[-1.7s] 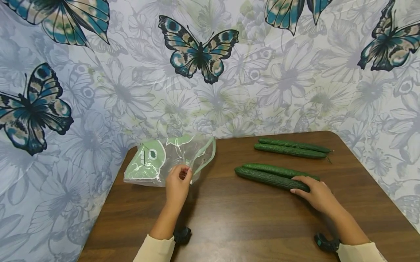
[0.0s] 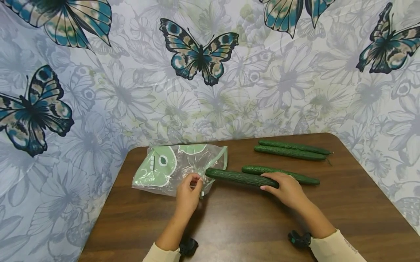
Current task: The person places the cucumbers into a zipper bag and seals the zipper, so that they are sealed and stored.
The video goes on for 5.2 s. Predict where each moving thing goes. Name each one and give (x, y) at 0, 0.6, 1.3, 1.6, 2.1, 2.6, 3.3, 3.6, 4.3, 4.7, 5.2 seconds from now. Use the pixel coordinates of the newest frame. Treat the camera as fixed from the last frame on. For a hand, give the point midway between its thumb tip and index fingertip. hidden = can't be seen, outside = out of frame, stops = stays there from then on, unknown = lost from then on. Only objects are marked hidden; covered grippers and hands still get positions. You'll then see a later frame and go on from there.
thick dark green cucumber: (245, 178) (233, 178) (216, 180) (211, 181) (211, 184) (212, 184) (199, 177) (194, 179) (188, 181) stops
left hand: (196, 179) (199, 180) (201, 183) (202, 183) (202, 184) (203, 184) stops
right hand: (256, 181) (243, 180) (225, 180) (220, 181) (227, 186) (231, 183) (215, 176) (209, 177) (206, 183) (206, 185) (213, 176)

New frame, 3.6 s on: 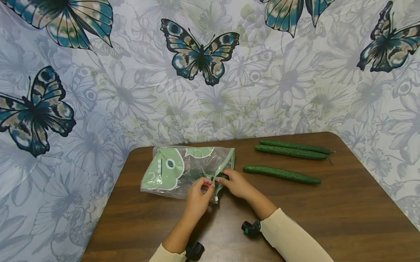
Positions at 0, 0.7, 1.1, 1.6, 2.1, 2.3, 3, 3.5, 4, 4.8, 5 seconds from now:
thick dark green cucumber: (195, 178) (189, 181) (189, 181) stops
right hand: (211, 177) (208, 182) (208, 184) (215, 175) (228, 167) (234, 165) (262, 162) (282, 162) (299, 164) (296, 174) (294, 175)

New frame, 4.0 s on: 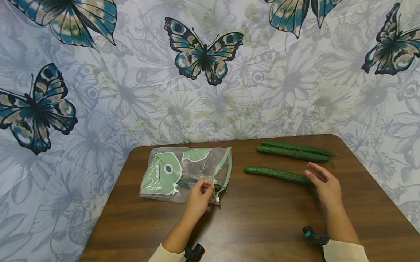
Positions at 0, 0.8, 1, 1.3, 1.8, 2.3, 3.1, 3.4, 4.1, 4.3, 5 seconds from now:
curved green cucumber: (283, 175) (283, 176) (283, 176) (283, 176) (281, 176) (280, 174) (265, 174) (261, 175) (246, 178) (242, 177) (227, 175)
right hand: (301, 166) (298, 176) (296, 177) (295, 179) (293, 180) (292, 178) (278, 179) (274, 179) (260, 182) (257, 181) (242, 179)

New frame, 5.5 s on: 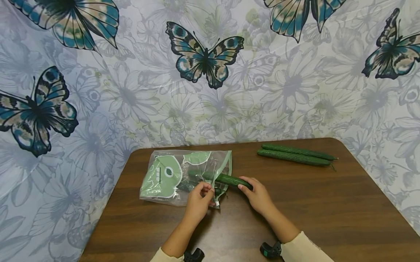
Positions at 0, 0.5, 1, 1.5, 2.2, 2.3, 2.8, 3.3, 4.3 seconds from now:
curved green cucumber: (219, 177) (210, 179) (210, 181) (214, 180) (205, 177) (203, 177) (196, 177) (192, 179) (191, 180)
right hand: (234, 181) (225, 182) (223, 183) (228, 184) (222, 180) (220, 179) (215, 177) (211, 182) (217, 175)

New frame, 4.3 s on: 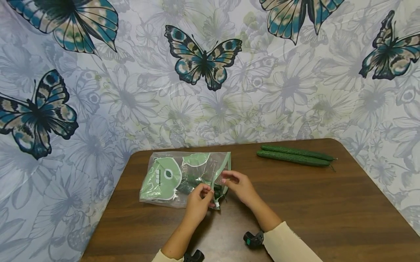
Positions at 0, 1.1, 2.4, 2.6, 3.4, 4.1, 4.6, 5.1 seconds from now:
right hand: (216, 176) (254, 161) (313, 154) (318, 154) (319, 161) (306, 167) stops

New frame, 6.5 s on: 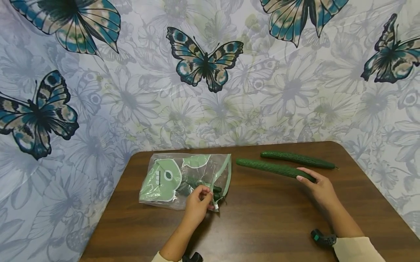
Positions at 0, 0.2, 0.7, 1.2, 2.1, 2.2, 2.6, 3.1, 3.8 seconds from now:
long slender green cucumber: (276, 169) (272, 172) (262, 176) (251, 178) (233, 176) (231, 176) (224, 175) (215, 175) (212, 177)
right hand: (293, 172) (289, 174) (278, 177) (266, 178) (250, 176) (248, 175) (241, 174) (232, 173) (230, 178)

